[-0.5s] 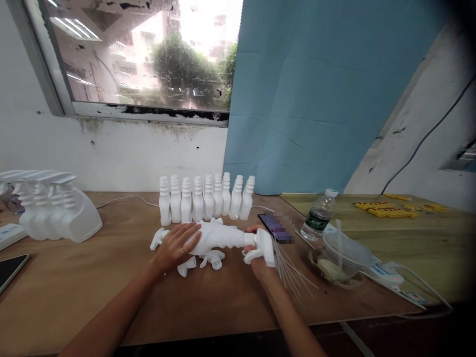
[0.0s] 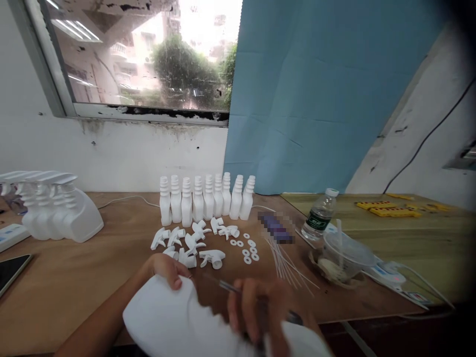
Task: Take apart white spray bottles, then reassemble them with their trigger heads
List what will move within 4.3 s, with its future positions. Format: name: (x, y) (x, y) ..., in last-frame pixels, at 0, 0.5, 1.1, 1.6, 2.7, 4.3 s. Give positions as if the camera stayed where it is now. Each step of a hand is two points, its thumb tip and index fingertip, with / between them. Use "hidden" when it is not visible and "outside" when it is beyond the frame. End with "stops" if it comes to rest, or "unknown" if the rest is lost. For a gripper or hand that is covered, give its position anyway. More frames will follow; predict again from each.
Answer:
white spray bottle: (171, 322) (132, 196) (143, 205) (150, 204) stops
white trigger head: (297, 342) (347, 218) (268, 213) (247, 220) (198, 235) (195, 241)
small screwdriver: (257, 300) (361, 247) (276, 220) (262, 234) (233, 256) (272, 240)
thin plastic dip tube: hidden (297, 281) (276, 259) hidden hidden hidden
left hand: (175, 287)/(184, 290) (118, 199)/(125, 197) (147, 211)/(137, 209) (148, 208)/(145, 203) (198, 232)/(198, 235) (200, 251)/(204, 238)
right hand: (300, 336)/(260, 316) (336, 223)/(323, 222) (265, 215)/(267, 218) (249, 227)/(250, 223) (218, 246)/(216, 250) (260, 227)/(249, 237)

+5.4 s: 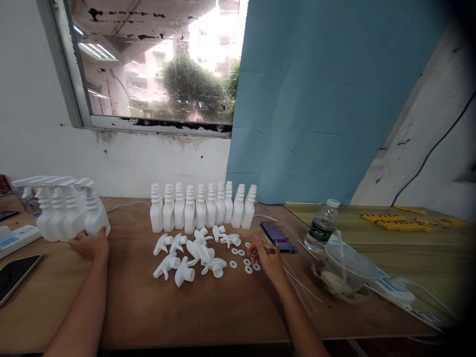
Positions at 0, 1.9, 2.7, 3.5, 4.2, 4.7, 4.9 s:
white spray bottle: (96, 214) (129, 198) (142, 209) stops
white trigger head: (83, 184) (310, 225) (262, 220) (196, 241) (196, 241) (191, 249) (192, 250)
small screwdriver: (266, 250) (325, 251) (275, 231) (230, 267) (223, 271) (222, 272) (222, 284)
left hand: (106, 226)/(91, 228) (122, 210)/(124, 206) (145, 221)/(140, 218) (205, 241)/(206, 241) (200, 238)/(198, 241) (202, 239)/(198, 250) (201, 237)/(201, 246)
right hand: (253, 239)/(249, 252) (302, 230)/(293, 226) (265, 223)/(266, 226) (217, 254)/(214, 238) (210, 260)/(208, 263) (206, 265)/(203, 265) (206, 265)/(193, 257)

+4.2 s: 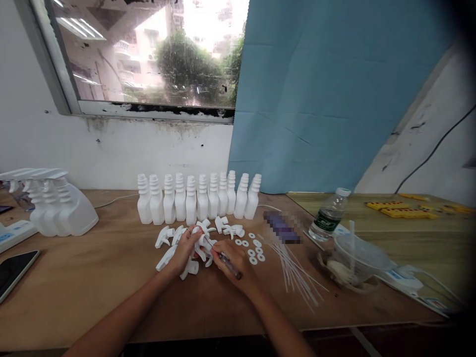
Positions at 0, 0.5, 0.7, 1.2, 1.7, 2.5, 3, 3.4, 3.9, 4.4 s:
white spray bottle: (80, 211) (80, 211) (80, 211) (80, 211) (80, 211) (79, 210) (107, 184) (211, 223) (212, 231) (212, 240)
white trigger head: (202, 238) (198, 247) (198, 248) (193, 236) (185, 233) hidden hidden hidden hidden hidden
white trigger head: (54, 177) (54, 177) (54, 177) (54, 177) (54, 177) (53, 177) (85, 133) (263, 224) (269, 232) (273, 235)
small screwdriver: (229, 265) (229, 267) (229, 280) (263, 241) (265, 239) (264, 240) (264, 244) (281, 247) stops
left hand: (204, 231)/(202, 234) (206, 232)/(202, 243) (204, 230)/(205, 240) (199, 233)/(201, 231) (195, 230)/(198, 230) (94, 221)/(69, 226) (121, 205)/(107, 203) (192, 239)/(197, 232) (196, 246)/(201, 233) (199, 254)/(204, 237)
right hand: (215, 254)/(213, 257) (211, 259)/(208, 260) (211, 259)/(197, 252) (246, 228)/(238, 232) (250, 226)/(243, 233) (249, 227)/(243, 237) (247, 230)/(241, 231) (253, 233)/(254, 223) stops

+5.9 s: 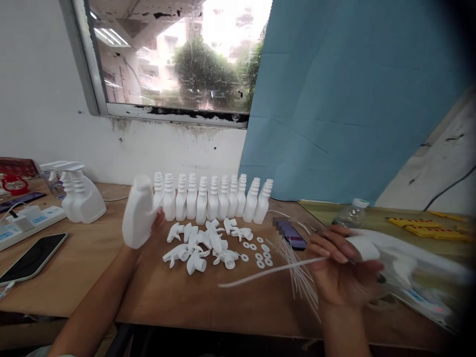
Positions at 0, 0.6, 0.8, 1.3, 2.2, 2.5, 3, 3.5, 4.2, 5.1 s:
white spray bottle: (139, 213) (129, 192) (134, 195) (145, 196) (149, 196) stops
white trigger head: (387, 256) (303, 217) (298, 217) (273, 221) (232, 232) (221, 235) (214, 233) (218, 236) (213, 246) (206, 231)
small screwdriver: hidden hidden hidden hidden (250, 252) (256, 254) (254, 253) (246, 256) (247, 261) (271, 245)
thin plastic dip tube: (271, 271) (291, 292) (289, 291) (291, 269) hidden hidden hidden hidden hidden hidden
left hand: (148, 201)/(158, 204) (128, 202)/(121, 202) (136, 205)/(130, 203) (148, 207)/(143, 204) (221, 228)/(221, 223) (220, 230)/(222, 231) (212, 224)/(213, 229) (215, 228)/(213, 229) (218, 232)/(215, 240) (213, 229)/(212, 233)
right hand: (373, 260)/(346, 237) (304, 226)/(303, 236) (300, 225)/(300, 237) (274, 223)/(276, 225) (235, 241)/(237, 235) (245, 239)/(240, 229) (241, 247)/(237, 240) (236, 252)/(233, 247) (236, 253)/(233, 258) (260, 233)/(250, 238)

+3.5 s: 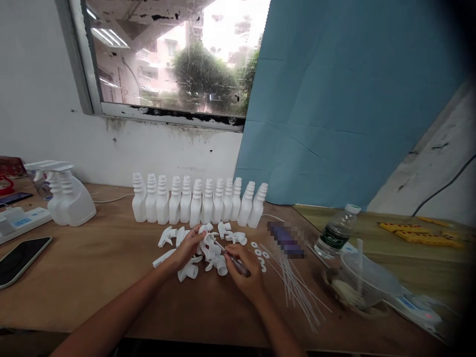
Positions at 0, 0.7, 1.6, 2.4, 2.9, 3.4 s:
white trigger head: (209, 242) (204, 252) (197, 237) hidden hidden hidden
small screwdriver: (237, 263) (238, 269) (263, 252) (270, 250) (269, 250) (266, 252)
left hand: (207, 233)/(205, 235) (210, 238)/(206, 246) (205, 234)/(204, 239) (139, 210)/(140, 212) (82, 214)/(57, 216) (89, 212)/(73, 214)
right hand: (228, 259)/(224, 254) (226, 260)/(224, 266) (252, 239)/(242, 245) (263, 236)/(254, 252) (260, 237)/(253, 254) (257, 237)/(251, 254)

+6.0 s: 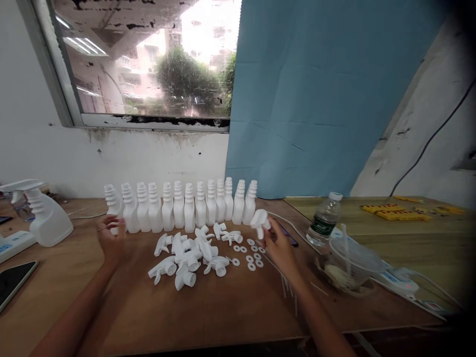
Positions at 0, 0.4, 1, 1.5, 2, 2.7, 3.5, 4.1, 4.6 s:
white trigger head: (260, 221) (210, 240) (198, 241) (202, 247) (194, 239) (191, 242) (190, 245) (191, 246) (183, 239)
small screwdriver: (271, 234) (261, 241) (241, 257) (227, 262) (238, 262) (229, 266) (220, 277) (230, 274) (248, 252)
left hand: (132, 217)/(127, 217) (216, 244)/(215, 237) (192, 228)/(196, 242) (195, 231)/(196, 239) (200, 238)/(197, 242) (191, 236)/(191, 243) (192, 230)/(201, 239) (190, 229)/(191, 238) (187, 227)/(188, 237)
right hand: (262, 229)/(260, 219) (223, 250)/(216, 232) (229, 252)/(222, 250) (219, 259)/(211, 251) (226, 258)/(222, 260) (217, 264)/(211, 261) (208, 278)/(199, 255) (219, 266)/(206, 258) (238, 247)/(229, 243)

